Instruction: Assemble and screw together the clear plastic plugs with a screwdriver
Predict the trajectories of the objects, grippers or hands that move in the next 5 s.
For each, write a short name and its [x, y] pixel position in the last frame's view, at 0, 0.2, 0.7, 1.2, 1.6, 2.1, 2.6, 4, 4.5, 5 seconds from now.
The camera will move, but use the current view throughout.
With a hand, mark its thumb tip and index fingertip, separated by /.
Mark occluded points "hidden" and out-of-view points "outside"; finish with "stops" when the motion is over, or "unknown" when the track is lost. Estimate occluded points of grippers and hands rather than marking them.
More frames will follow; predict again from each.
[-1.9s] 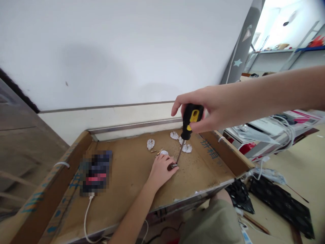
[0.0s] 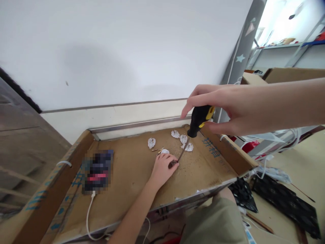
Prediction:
black and yellow screwdriver: [192, 132] [193, 132] [194, 125] [193, 129] [195, 158] [192, 161] [192, 162] [192, 162] [181, 150] [181, 150]
left hand: [177, 165]/[177, 163] [177, 165]/[177, 163] [177, 164]/[178, 163] [172, 157]/[172, 156] [157, 156]/[158, 155] [153, 153]/[154, 151] [158, 157]/[159, 157] [159, 156]/[160, 155] [184, 154]/[185, 154] [178, 155]/[179, 151]
right hand: [200, 127]/[184, 116] [202, 125]/[187, 120] [208, 119]/[194, 116] [209, 123]/[194, 119] [209, 169]/[205, 165] [198, 168]/[200, 167] [197, 167]/[200, 166] [197, 166]/[200, 166] [186, 159]/[182, 155] [183, 160]/[179, 157]

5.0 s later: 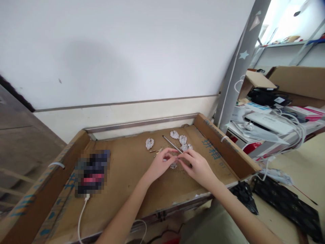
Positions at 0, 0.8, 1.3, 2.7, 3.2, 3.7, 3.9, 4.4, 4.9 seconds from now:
black and yellow screwdriver: [180, 151] [180, 151] [180, 151] [210, 150] [211, 147] [211, 145] [211, 144] [205, 143] [206, 142]
left hand: [176, 157]/[178, 153] [172, 166]/[173, 165] [172, 165]/[173, 165] [171, 165]/[172, 166] [171, 165]/[172, 166] [171, 165]/[172, 166] [172, 165]/[172, 166] [174, 165]/[174, 164] [174, 164]/[175, 163]
right hand: [182, 161]/[178, 159] [177, 164]/[175, 164] [177, 164]/[175, 164] [235, 115]/[236, 130] [230, 111]/[234, 126] [229, 109]/[234, 125] [227, 110]/[232, 124] [217, 107]/[222, 123] [219, 106]/[224, 121]

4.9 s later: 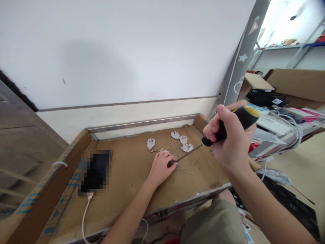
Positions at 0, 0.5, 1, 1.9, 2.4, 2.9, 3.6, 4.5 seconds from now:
black and yellow screwdriver: [208, 140] [202, 138] [193, 128] [183, 129] [188, 131] [195, 129] [193, 129] [189, 126]
right hand: [221, 106]/[226, 120] [215, 103]/[214, 113] [191, 110]/[195, 93] [176, 124]/[177, 110] [188, 120]/[196, 106] [198, 117]/[205, 105] [188, 120]/[198, 109] [187, 108]/[199, 106]

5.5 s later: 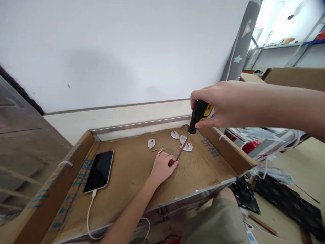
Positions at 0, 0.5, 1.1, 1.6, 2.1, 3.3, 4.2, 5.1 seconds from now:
black and yellow screwdriver: [192, 129] [202, 132] [197, 147] [184, 152] [185, 157] stops
clear plastic plug cover: [174, 161] [175, 160] [164, 148] [165, 146] [166, 139] [161, 145] [159, 148] [161, 148]
left hand: [177, 162]/[175, 164] [177, 162]/[175, 164] [167, 151]/[168, 151] [168, 154]/[170, 151] [159, 147]/[161, 142] [157, 147]/[158, 146] [156, 145]/[156, 148] [159, 148]/[162, 144]
right hand: [198, 123]/[197, 110] [203, 132]/[206, 116] [211, 157]/[215, 146] [183, 156]/[183, 148] [167, 139]/[166, 141] [164, 145]/[163, 145] [160, 149]/[158, 148] [163, 147]/[160, 148]

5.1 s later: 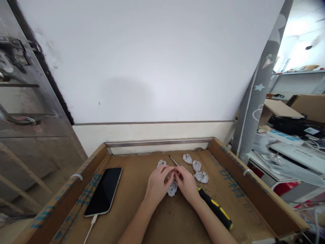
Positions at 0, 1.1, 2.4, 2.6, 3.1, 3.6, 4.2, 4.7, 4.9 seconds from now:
clear plastic plug cover: [173, 174] [172, 174] [171, 171] [171, 172] [178, 163] [177, 165] [174, 166] stops
left hand: [171, 174]/[175, 169] [169, 172]/[170, 168] [167, 170]/[169, 168] [167, 170]/[170, 167] [165, 178]/[170, 175] [171, 176]/[173, 175] [165, 168]/[167, 163] [167, 170]/[170, 167] [167, 170]/[170, 166]
right hand: [175, 172]/[172, 173] [174, 173]/[170, 171] [173, 170]/[171, 165] [173, 171]/[171, 165] [181, 163]/[179, 157] [180, 164]/[178, 158] [177, 167]/[175, 160] [174, 172]/[172, 160] [174, 172]/[172, 160]

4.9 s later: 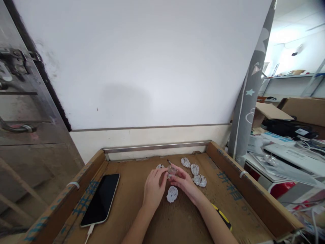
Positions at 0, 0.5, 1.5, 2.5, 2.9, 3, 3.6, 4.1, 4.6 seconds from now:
clear plastic plug cover: [172, 171] [171, 170] [178, 167] [174, 169] [173, 171] stops
small brass plug pin: [170, 181] [170, 181] [170, 181] [165, 168] [170, 171] [171, 171] hidden hidden hidden
right hand: [172, 177]/[171, 165] [172, 176]/[171, 165] [179, 169]/[178, 161] [174, 175]/[175, 163] [171, 178]/[171, 165] stops

